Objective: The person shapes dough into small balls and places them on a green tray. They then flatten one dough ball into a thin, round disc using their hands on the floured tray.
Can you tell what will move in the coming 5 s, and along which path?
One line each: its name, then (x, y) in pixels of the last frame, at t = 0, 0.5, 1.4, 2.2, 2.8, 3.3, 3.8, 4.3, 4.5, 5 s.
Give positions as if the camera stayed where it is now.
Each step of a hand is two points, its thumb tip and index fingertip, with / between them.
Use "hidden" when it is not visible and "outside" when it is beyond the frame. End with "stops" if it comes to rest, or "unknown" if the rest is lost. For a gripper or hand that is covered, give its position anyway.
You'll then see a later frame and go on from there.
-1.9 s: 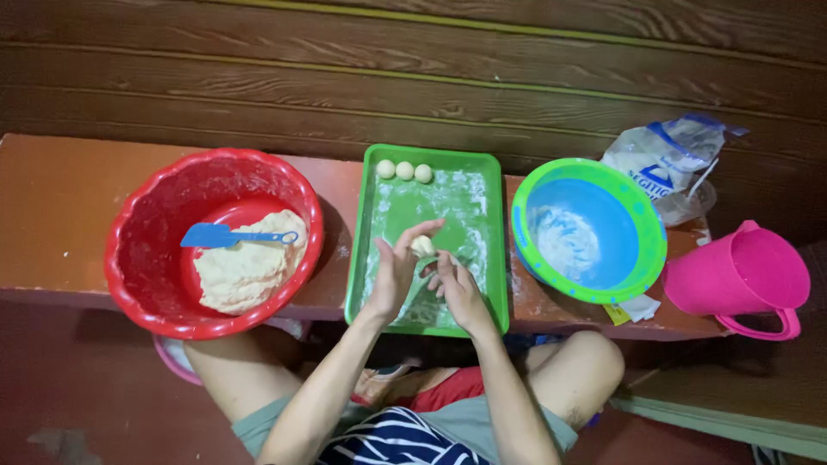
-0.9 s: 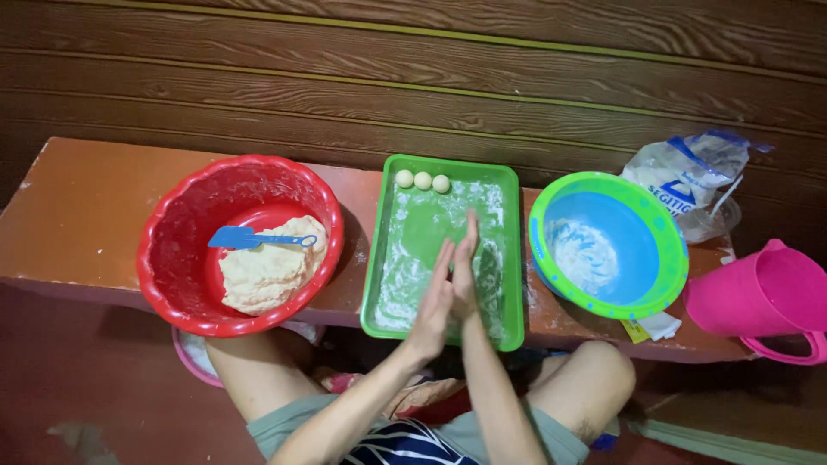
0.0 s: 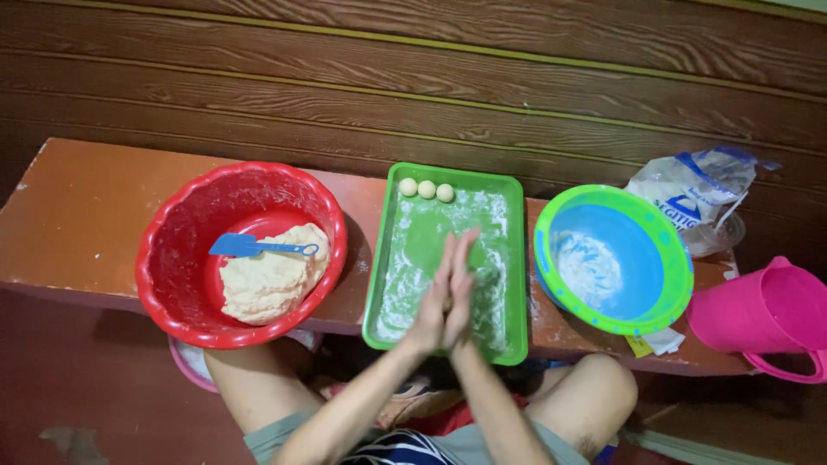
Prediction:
small piece of dough: hidden hidden hidden hidden (454, 280) (443, 287) (443, 281) (427, 288) (428, 286) (434, 261)
left hand: (441, 269)/(442, 223) (428, 262)/(444, 226) (420, 268)/(431, 208) (477, 343)/(462, 252) (462, 271)/(449, 212) (457, 301)/(456, 236) (454, 277)/(470, 260) (436, 240)/(454, 255) (429, 234)/(444, 251) (446, 257)/(459, 269)
right hand: (465, 269)/(462, 227) (461, 296)/(453, 257) (441, 310)/(439, 267) (489, 245)/(490, 206) (467, 271)/(468, 228) (473, 240)/(461, 199) (479, 247)/(485, 217) (429, 299)/(419, 278) (445, 296)/(421, 279) (439, 266)/(421, 285)

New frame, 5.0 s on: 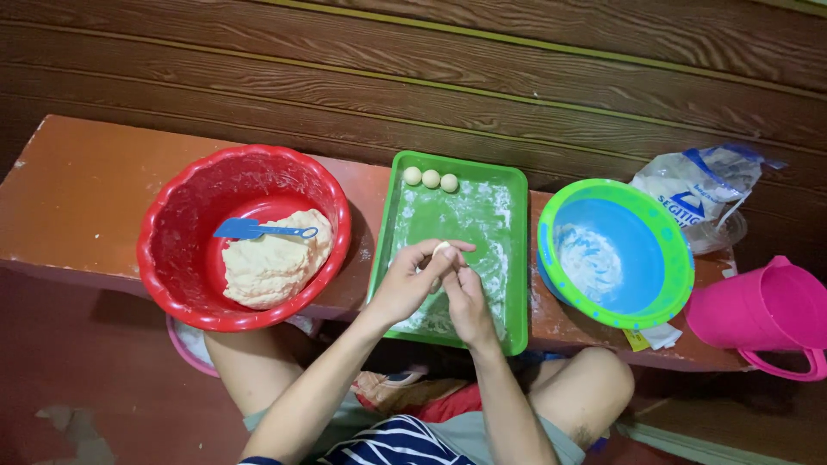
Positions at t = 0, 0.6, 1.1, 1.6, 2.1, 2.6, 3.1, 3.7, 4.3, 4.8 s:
small piece of dough: (441, 253) (437, 250) (435, 247) (439, 251) (433, 247) (417, 266) (406, 261) (435, 274) (437, 271) (426, 272)
left hand: (453, 249)/(465, 262) (448, 244)/(458, 253) (450, 245)/(463, 250) (453, 250)/(469, 259) (446, 244)/(464, 252) (393, 212)/(419, 224) (358, 197)/(411, 209) (418, 248)/(457, 245) (439, 257)/(461, 276) (442, 257)/(452, 266)
right hand: (445, 259)/(426, 277) (437, 258)/(421, 279) (427, 274)/(416, 290) (422, 276)/(410, 290) (423, 288)/(415, 293) (414, 296)/(407, 288) (422, 319)/(438, 301) (433, 282)/(438, 263) (436, 268)/(411, 287) (415, 276)/(411, 290)

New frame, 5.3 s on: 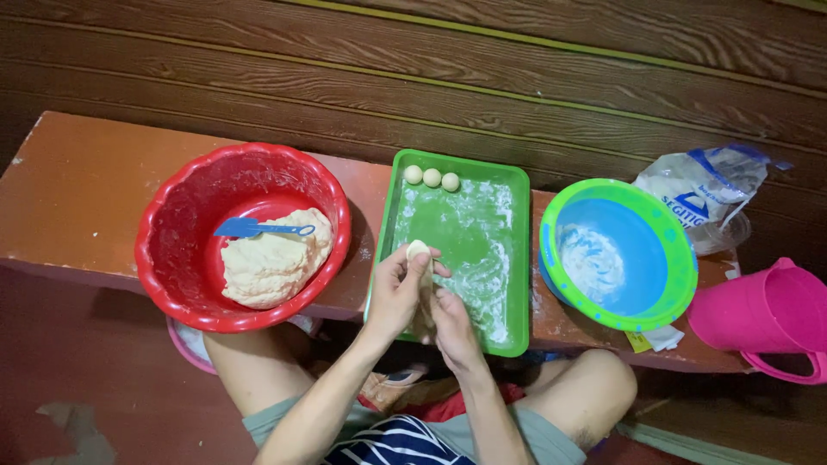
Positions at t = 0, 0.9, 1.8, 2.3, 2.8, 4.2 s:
small piece of dough: (420, 262) (425, 271) (407, 263) (446, 293) (430, 288) (382, 270)
left hand: (427, 254)/(443, 254) (414, 237)/(435, 251) (406, 255)/(424, 248) (451, 293)/(471, 298) (426, 269)/(446, 278) (367, 242)/(383, 288)
right hand: (421, 284)/(414, 306) (423, 313)/(426, 331) (432, 311)/(445, 267) (445, 297)/(432, 302) (438, 298)/(423, 301) (440, 309)/(435, 279)

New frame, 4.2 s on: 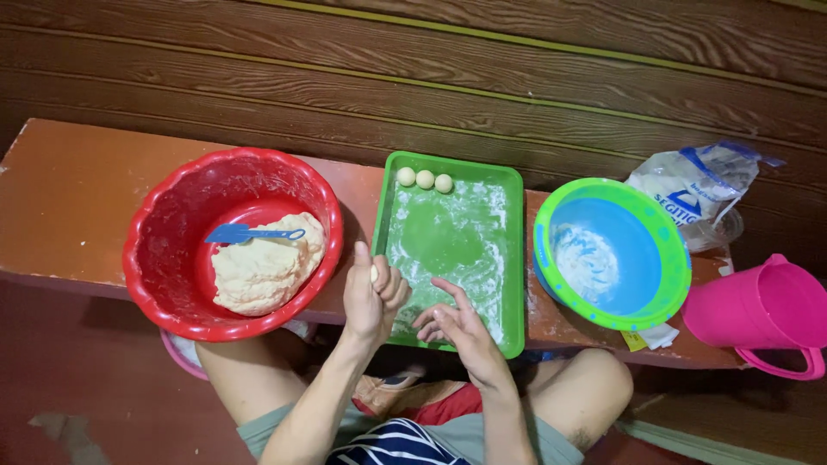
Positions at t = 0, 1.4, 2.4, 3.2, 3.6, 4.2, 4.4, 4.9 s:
small piece of dough: (375, 274) hidden (436, 336) (441, 327) (462, 310) (434, 325) (437, 323) (445, 319)
left hand: (358, 245)/(376, 292) (419, 311)/(448, 247) (411, 267)/(435, 210) (429, 297)/(440, 235) (463, 357)/(464, 255) (426, 338)/(450, 236) (434, 320)/(458, 245) (415, 282)/(449, 238)
right hand: (434, 312)/(429, 281) (462, 292)/(468, 232) (462, 356)/(465, 271) (485, 308)/(484, 245) (508, 263)/(499, 215) (464, 282)/(419, 257) (454, 317)/(471, 255) (444, 344)/(449, 275)

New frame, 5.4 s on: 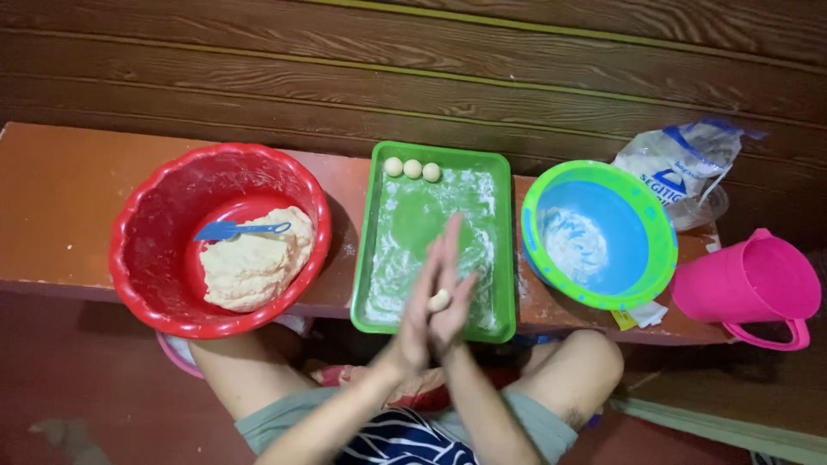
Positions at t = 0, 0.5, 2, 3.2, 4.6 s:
small piece of dough: (439, 301) (414, 294) (426, 269) (418, 266) (406, 262)
left hand: (414, 316)/(441, 249) (384, 278)/(409, 221) (430, 256)/(436, 241) (423, 258)/(429, 256) (412, 257)/(421, 249)
right hand: (463, 314)/(441, 253) (435, 278)/(423, 230) (425, 282)/(413, 274) (418, 274)/(403, 291) (394, 290)/(392, 314)

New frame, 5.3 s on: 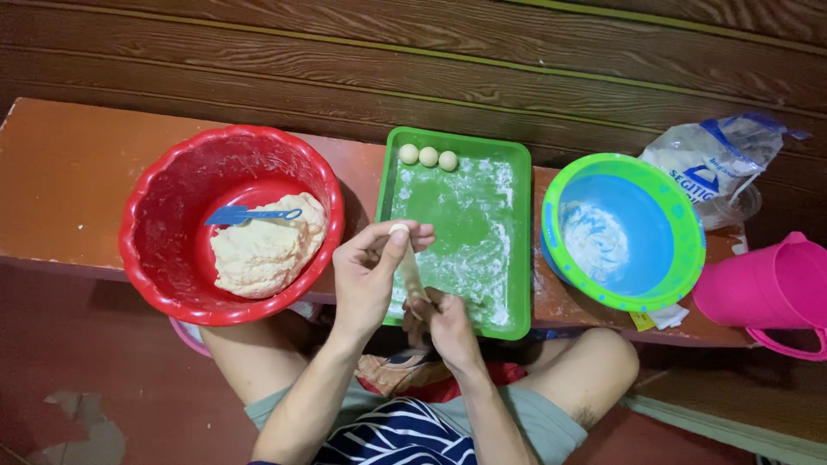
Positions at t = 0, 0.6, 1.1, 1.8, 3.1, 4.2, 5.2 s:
small piece of dough: (410, 266) (400, 257) (417, 266) (427, 269) (419, 258) (436, 281) (406, 277)
left hand: (406, 230)/(418, 223) (374, 207)/(388, 194) (359, 221)/(411, 213) (433, 264)/(443, 271) (436, 250)/(457, 263) (437, 287)/(458, 270) (408, 252)/(412, 226)
right hand: (409, 299)/(407, 311) (417, 309)/(438, 278) (433, 321)/(422, 306) (425, 279)/(448, 260) (416, 274)/(403, 280) (438, 291)/(463, 247) (448, 287)/(440, 269)

